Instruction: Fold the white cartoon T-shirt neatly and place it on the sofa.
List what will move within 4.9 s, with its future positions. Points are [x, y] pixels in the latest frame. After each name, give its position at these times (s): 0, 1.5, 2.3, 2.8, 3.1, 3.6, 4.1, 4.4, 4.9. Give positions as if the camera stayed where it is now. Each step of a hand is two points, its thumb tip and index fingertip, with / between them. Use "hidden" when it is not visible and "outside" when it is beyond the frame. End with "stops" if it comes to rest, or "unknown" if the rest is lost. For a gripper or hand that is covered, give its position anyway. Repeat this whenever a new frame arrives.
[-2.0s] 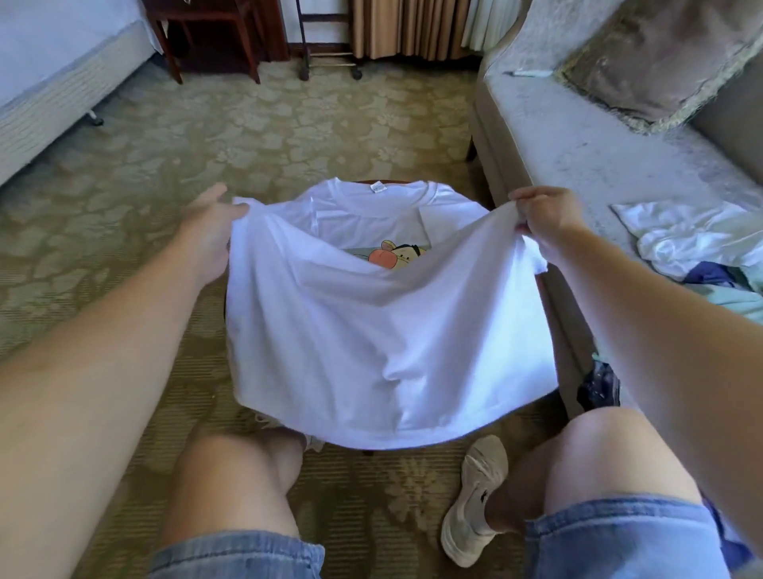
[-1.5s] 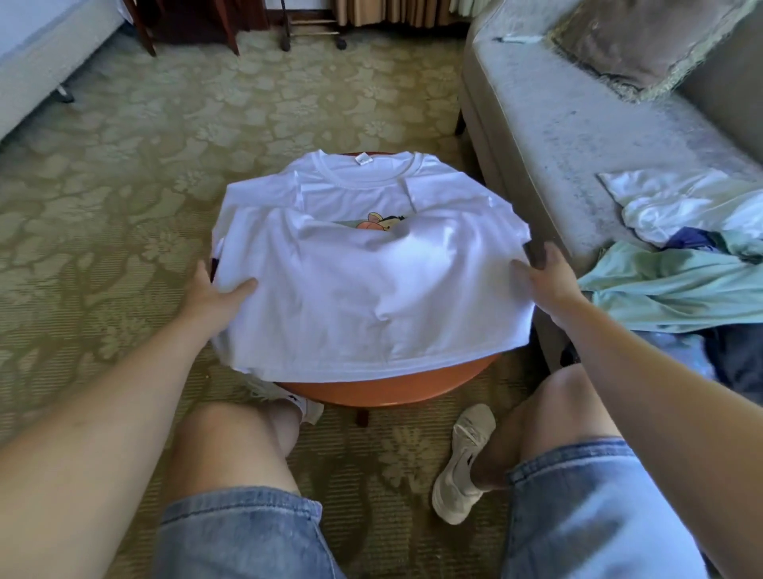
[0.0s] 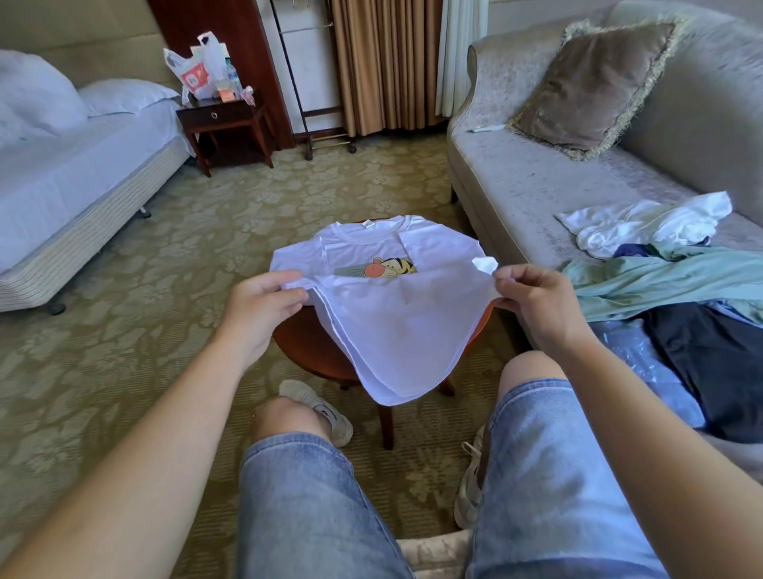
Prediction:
white cartoon T-shirt: [387, 298] [377, 321] [375, 351] [374, 281] [373, 278] [376, 289] [375, 278] stops
left hand: [302, 296]/[300, 276] [260, 329]/[272, 313] [203, 344]/[214, 328] [203, 235]/[207, 230] [232, 221]/[232, 213] [313, 242]/[302, 233] [305, 295]/[283, 286] [303, 305]/[279, 296] [302, 306]/[269, 299]
right hand: [495, 285]/[488, 285] [487, 294]/[476, 293] [545, 286]/[540, 304] [510, 182]/[504, 181] [476, 176]/[473, 179] [402, 221]/[406, 233] [397, 270]/[411, 254] [409, 284]/[424, 267] [411, 282]/[430, 265]

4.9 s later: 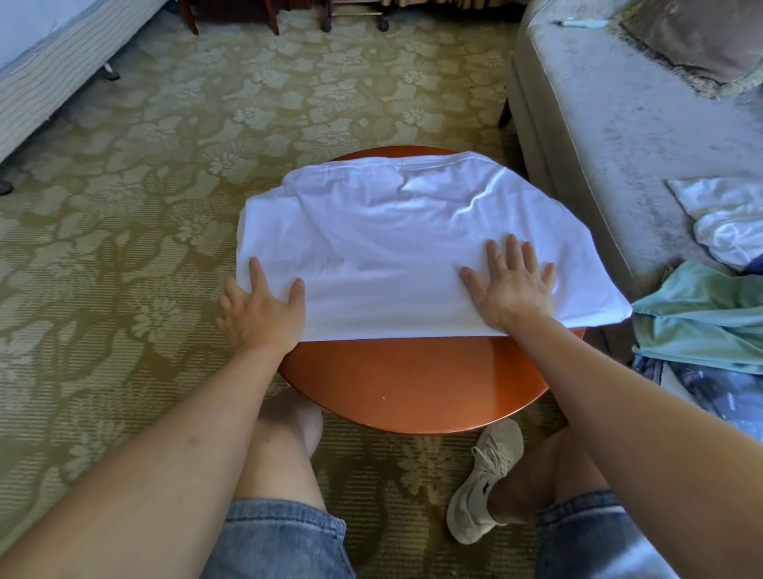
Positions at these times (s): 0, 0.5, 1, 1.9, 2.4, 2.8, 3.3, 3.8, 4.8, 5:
white cartoon T-shirt: [417, 251] [422, 252] [414, 253] [395, 254] [383, 260] [372, 262] [396, 259] [474, 267] [455, 251] [457, 255]
left hand: [296, 279]/[248, 258] [296, 261]/[235, 231] [266, 261]/[251, 227] [253, 265]/[229, 236] [247, 274]/[245, 241] [212, 273]/[208, 241] [251, 222]/[239, 158] [489, 214]/[489, 179] [432, 276]/[413, 245] [429, 273]/[407, 242]
right hand: [465, 266]/[493, 241] [466, 268]/[493, 239] [466, 267]/[492, 239] [385, 274]/[406, 240] [379, 277]/[397, 242] [353, 283]/[375, 246] [449, 271]/[472, 232] [527, 280]/[535, 256] [514, 276]/[541, 268] [543, 243]/[542, 202]

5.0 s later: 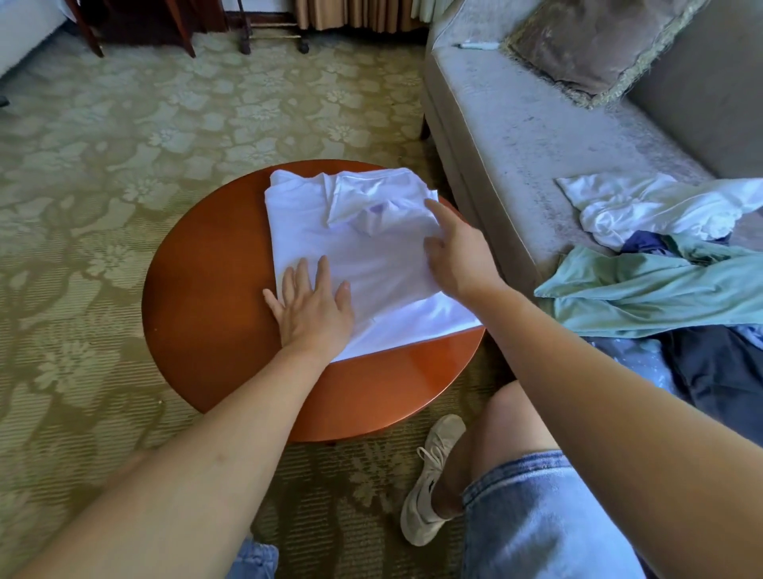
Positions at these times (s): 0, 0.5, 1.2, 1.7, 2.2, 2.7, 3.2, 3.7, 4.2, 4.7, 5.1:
white cartoon T-shirt: [364, 260] [380, 267] [367, 266] [352, 268] [332, 274] [329, 279] [329, 281] [332, 300] stops
left hand: [339, 280]/[317, 253] [345, 288]/[320, 260] [343, 292]/[323, 257] [319, 289]/[288, 240] [277, 277]/[235, 258] [275, 285]/[229, 264] [276, 285]/[228, 263] [272, 288]/[210, 266] [242, 275]/[181, 243] [246, 294]/[223, 265] [241, 268]/[206, 241]
right hand: [437, 241]/[434, 204] [474, 280]/[469, 251] [383, 256]/[395, 228] [378, 264]/[402, 255] [380, 289]/[393, 268] [403, 248]/[452, 219] [421, 269]/[405, 248] [417, 298]/[410, 266] [415, 295]/[410, 268] [414, 292]/[412, 273] [411, 283]/[413, 276]

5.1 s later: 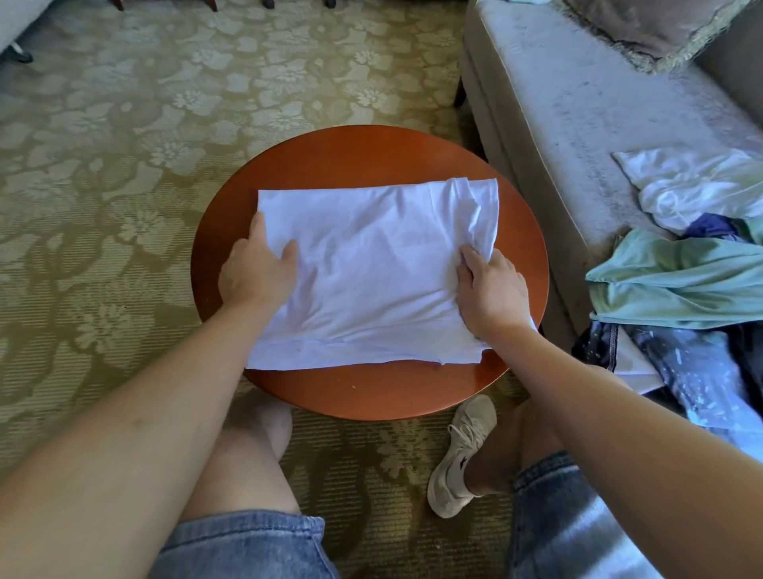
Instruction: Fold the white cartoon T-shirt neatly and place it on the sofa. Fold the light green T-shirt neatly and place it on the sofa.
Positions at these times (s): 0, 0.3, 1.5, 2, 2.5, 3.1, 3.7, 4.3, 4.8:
white cartoon T-shirt: [379, 275] [376, 275] [401, 352] [613, 354] outside outside outside outside outside
left hand: [290, 239]/[254, 210] [289, 260]/[269, 229] [316, 310]/[279, 249] [570, 293]/[537, 175] outside outside outside outside [750, 332]/[726, 285]
right hand: [465, 261]/[465, 254] [465, 264]/[467, 259] [545, 333]/[539, 278] outside unknown

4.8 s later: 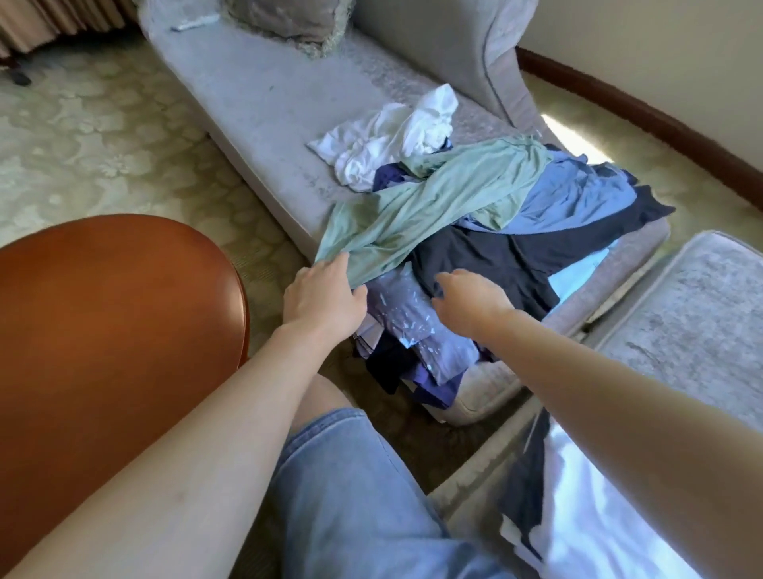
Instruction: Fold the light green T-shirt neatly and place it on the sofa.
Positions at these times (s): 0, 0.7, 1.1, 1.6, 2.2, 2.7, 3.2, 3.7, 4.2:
light green T-shirt: [441, 197] [427, 198] [437, 194] [451, 244] [424, 275] [406, 397] [270, 296] outside outside
left hand: [362, 280]/[342, 248] [314, 280]/[296, 241] [396, 288]/[353, 219] [488, 321]/[413, 214] [399, 272]/[374, 191] [310, 288]/[331, 306] [49, 142]/[75, 97] outside outside
right hand: [435, 294]/[441, 286] [402, 245]/[397, 248] [425, 222]/[417, 224] [489, 203]/[485, 215] [472, 176]/[462, 196] [586, 147]/[555, 166] outside outside [3, 526]/[22, 500]

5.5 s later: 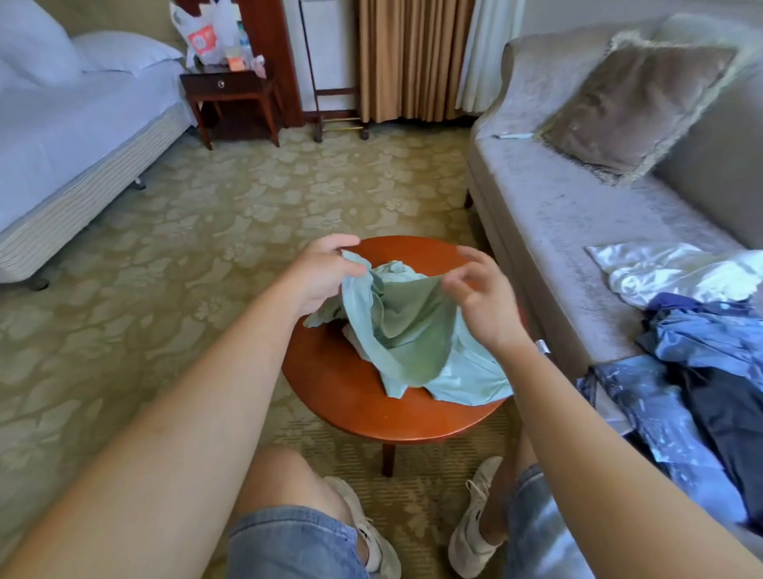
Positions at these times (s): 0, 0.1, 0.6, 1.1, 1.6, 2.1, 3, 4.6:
light green T-shirt: [423, 334] [428, 339] [446, 350] [440, 343] [439, 355] [422, 345] [429, 352] [430, 242]
left hand: [363, 274]/[363, 246] [395, 285]/[394, 248] [400, 319]/[405, 269] [361, 324]/[360, 291] [424, 322]/[428, 291] [318, 300]/[322, 299] [314, 294]/[316, 295] outside
right hand: [446, 280]/[443, 293] [425, 289]/[425, 296] [443, 277]/[443, 289] [487, 269]/[481, 279] [426, 298]/[421, 305] [530, 303]/[517, 297] [505, 280]/[498, 289] outside

